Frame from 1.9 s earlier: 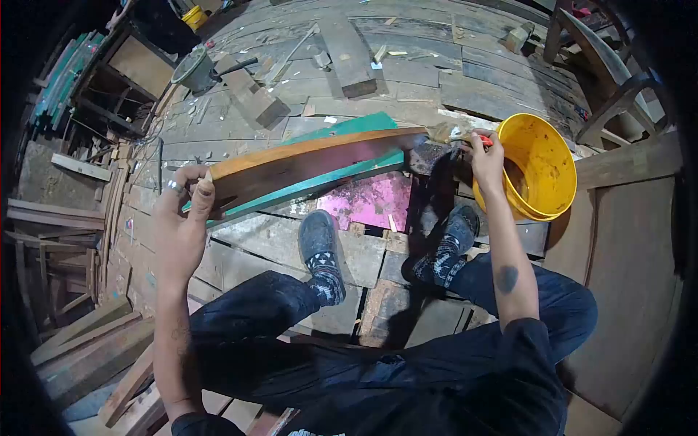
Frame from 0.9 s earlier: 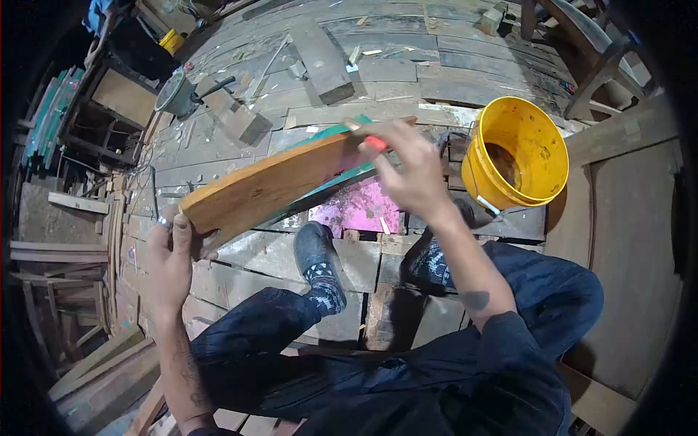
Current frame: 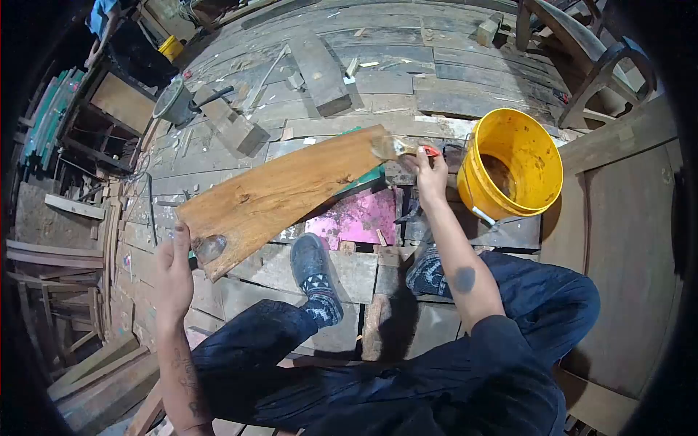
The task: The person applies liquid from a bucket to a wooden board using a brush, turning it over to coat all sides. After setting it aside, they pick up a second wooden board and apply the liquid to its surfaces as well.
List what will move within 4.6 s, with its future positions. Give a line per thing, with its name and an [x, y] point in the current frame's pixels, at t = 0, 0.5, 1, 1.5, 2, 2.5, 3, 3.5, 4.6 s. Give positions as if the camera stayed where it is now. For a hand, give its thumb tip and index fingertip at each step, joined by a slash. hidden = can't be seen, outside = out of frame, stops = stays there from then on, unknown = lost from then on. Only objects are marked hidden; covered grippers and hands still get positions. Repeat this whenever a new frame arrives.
wooden board with a dark knot: [286, 196] [284, 201] [277, 206] [281, 206] [274, 214] [276, 209] [267, 214] [223, 255] [127, 378]
paintbrush with a red-tipped handle: [404, 149] [390, 137] [349, 146] [313, 223] [404, 158] [328, 199] [367, 153] [545, 56] [289, 37]
left hand: [181, 223]/[206, 233] [188, 237]/[206, 228] [193, 235]/[205, 221] [194, 243]/[201, 223] [198, 244]/[202, 225] [191, 235]/[195, 222] [196, 241]/[197, 228] [212, 247]/[208, 232] [76, 402]/[75, 397]
right hand: [420, 149]/[417, 144] [396, 134]/[397, 125] [365, 144]/[361, 136] [379, 186]/[351, 176] [427, 151]/[423, 148] [375, 171]/[363, 164] [398, 144]/[392, 133] [526, 61]/[536, 18] outside

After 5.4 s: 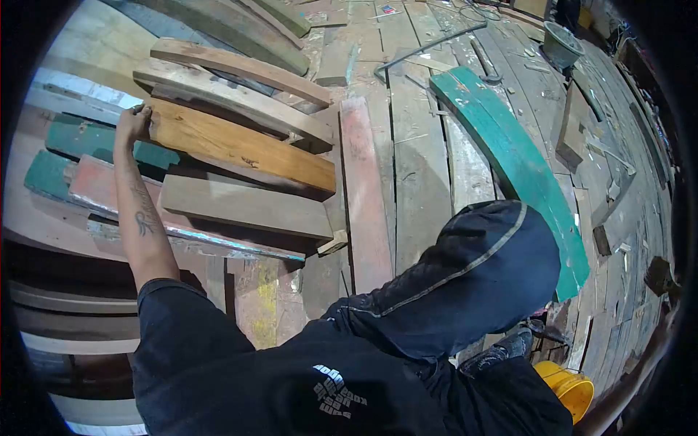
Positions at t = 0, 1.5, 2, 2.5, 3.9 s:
wooden board with a dark knot: [240, 149] [424, 284] stops
paintbrush with a red-tipped handle: [661, 281] [639, 359] [636, 360] stops
left hand: [149, 105]/[146, 105] [588, 215]/[597, 196] unknown

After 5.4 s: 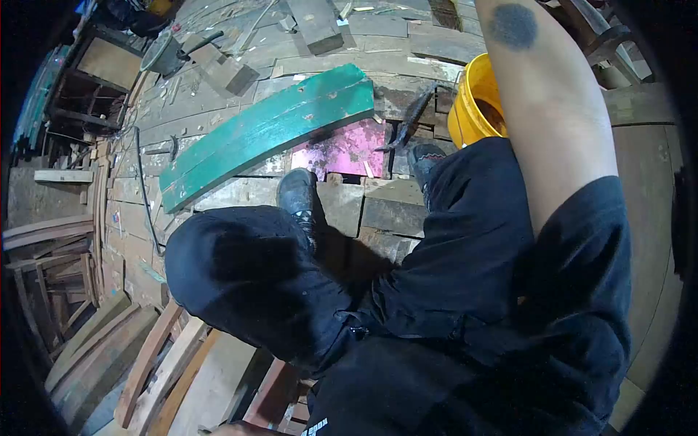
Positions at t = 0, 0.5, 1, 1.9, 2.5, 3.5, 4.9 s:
paintbrush with a red-tipped handle: [443, 11] [456, 3] [499, 6] [494, 97] [487, 113] [517, 42] [302, 101]
plain pale wooden board: [216, 387] [83, 292] [242, 131] [293, 129] [295, 121] [260, 129] [275, 160]
left hand: [201, 420]/[198, 422] [74, 388]/[63, 386] [241, 140]/[227, 142] [253, 143]/[207, 141] [200, 142]/[191, 139] [214, 163]/[207, 161] [236, 211]/[242, 202]
right hand: outside outside outside [498, 92]/[495, 86] [493, 111]/[494, 110] [533, 22]/[534, 28] [307, 90]/[307, 85]

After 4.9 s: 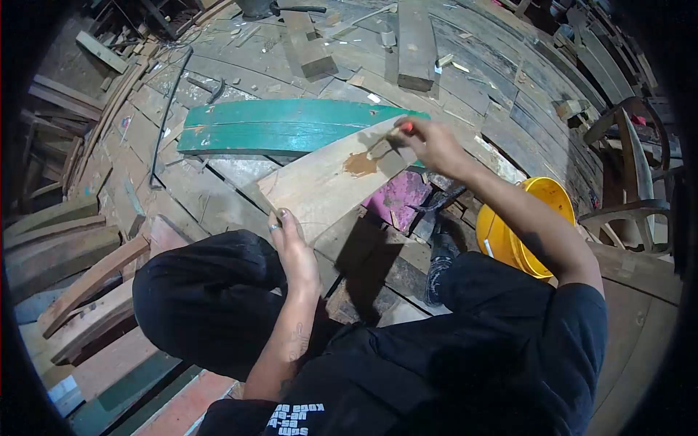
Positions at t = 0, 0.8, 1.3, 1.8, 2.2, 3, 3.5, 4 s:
paintbrush with a red-tipped handle: [390, 140] [429, 126] [335, 205] [431, 139] [344, 198] [419, 107] [435, 128] [435, 126]
plain pale wooden board: [336, 180] [343, 184] [343, 182] [343, 182] [345, 181] [350, 178] stops
left hand: [280, 213]/[282, 202] [284, 222]/[280, 217] [267, 227]/[281, 213] [266, 225]/[279, 210] [261, 227]/[280, 213] [270, 222]/[282, 208] stops
right hand: [403, 134]/[402, 127] [436, 125]/[437, 118] [362, 189]/[354, 183] [438, 140]/[438, 133] [368, 184]/[363, 180] [430, 102]/[426, 100] [437, 123]/[439, 117] [440, 119]/[440, 115]

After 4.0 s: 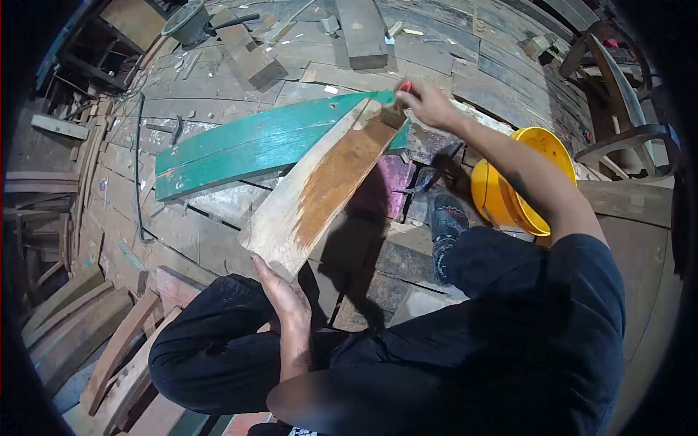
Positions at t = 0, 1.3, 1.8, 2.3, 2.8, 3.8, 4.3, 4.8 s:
paintbrush with a red-tipped handle: [397, 105] [407, 116] [398, 152] [412, 130] [409, 140] [381, 164] [383, 115] [346, 151]
left hand: [252, 256]/[262, 239] [253, 255]/[266, 236] [253, 255]/[264, 237] [254, 256]/[266, 238] [254, 253]/[268, 234] [257, 254]/[268, 235] [256, 254]/[268, 235] [266, 249]/[274, 236]
right hand: [401, 95]/[400, 91] [436, 124]/[422, 114] [430, 163]/[413, 144] [430, 133]/[419, 118] [429, 148]/[423, 135] [409, 161]/[403, 154] [396, 116]/[393, 110] [363, 154]/[349, 147]

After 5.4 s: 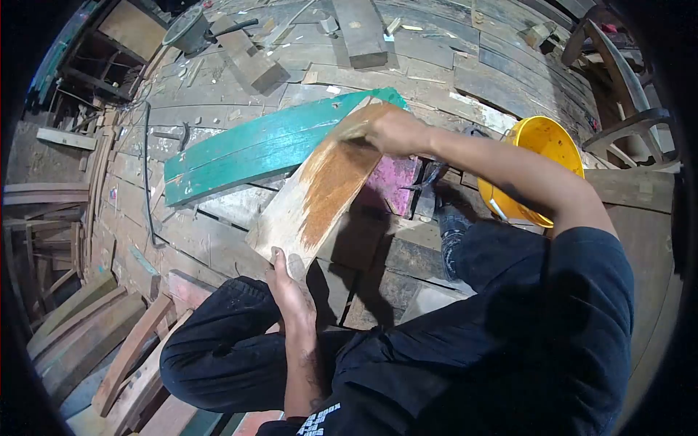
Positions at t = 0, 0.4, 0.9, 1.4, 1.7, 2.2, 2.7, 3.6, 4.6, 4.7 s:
paintbrush with a red-tipped handle: [358, 131] [376, 132] [347, 141] [387, 99] [388, 96] [368, 111] [327, 189] [269, 223] [315, 211] [301, 257]
left hand: [275, 252]/[280, 239] [264, 256]/[275, 237] [265, 255]/[276, 237] [255, 260]/[266, 238] [257, 259]/[269, 239] [254, 261]/[265, 239] [246, 268]/[262, 238] [241, 276]/[263, 245] [243, 274]/[268, 240] [243, 276]/[268, 240]
right hand: [368, 140]/[367, 136] [394, 140]/[384, 130] [370, 144]/[355, 133] [405, 104]/[395, 101] [405, 98]/[399, 92] [382, 117]/[380, 113] [363, 196]/[346, 184] [301, 222]/[283, 212] [364, 217]/[342, 203] [351, 253]/[322, 245]

